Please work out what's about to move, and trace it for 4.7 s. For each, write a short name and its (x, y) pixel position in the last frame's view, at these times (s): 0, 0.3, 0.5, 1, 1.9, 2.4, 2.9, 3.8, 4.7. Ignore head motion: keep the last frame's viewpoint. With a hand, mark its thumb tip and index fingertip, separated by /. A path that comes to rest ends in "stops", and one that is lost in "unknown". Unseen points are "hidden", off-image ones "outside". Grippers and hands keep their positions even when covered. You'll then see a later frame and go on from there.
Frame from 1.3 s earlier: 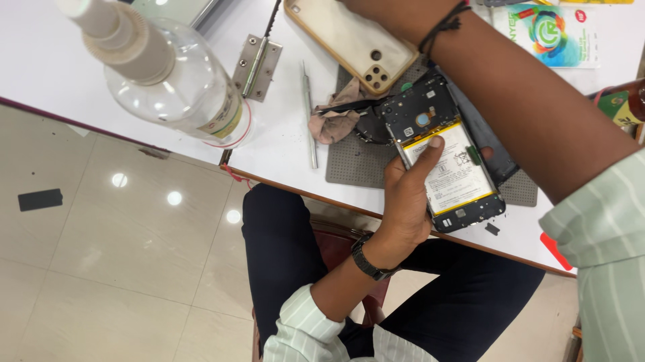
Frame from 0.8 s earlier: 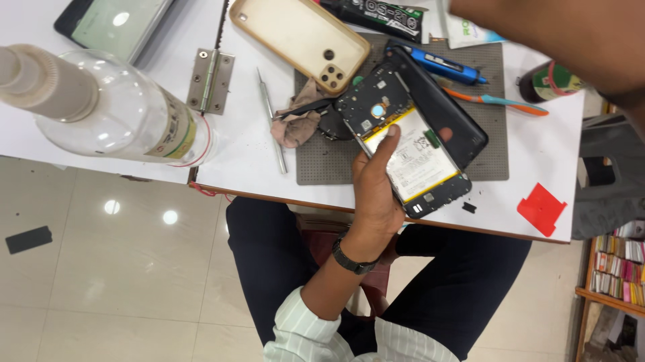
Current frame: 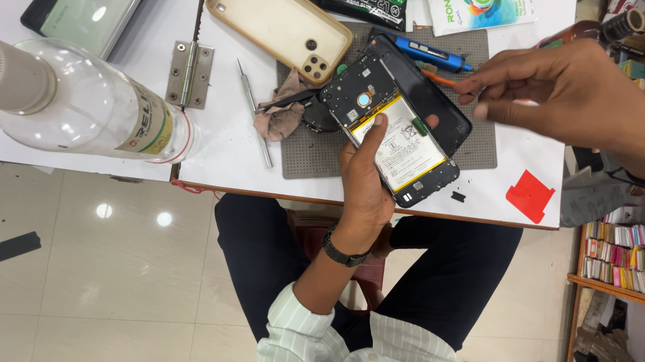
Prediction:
left hand: (377, 119)/(393, 106) (382, 119)/(403, 103) (382, 119)/(403, 103) (387, 121)/(403, 107) (388, 122)/(403, 111) (384, 121)/(404, 107) (377, 125)/(392, 111) (375, 129)/(386, 119) (383, 134)/(397, 123)
right hand: (480, 112)/(461, 93) (463, 85)/(464, 69) (431, 66)/(431, 55) (431, 70)/(431, 63) (407, 59)/(410, 51) (417, 60)/(408, 52) (405, 78)/(410, 74) (396, 74)/(408, 67) (402, 73)/(410, 65)

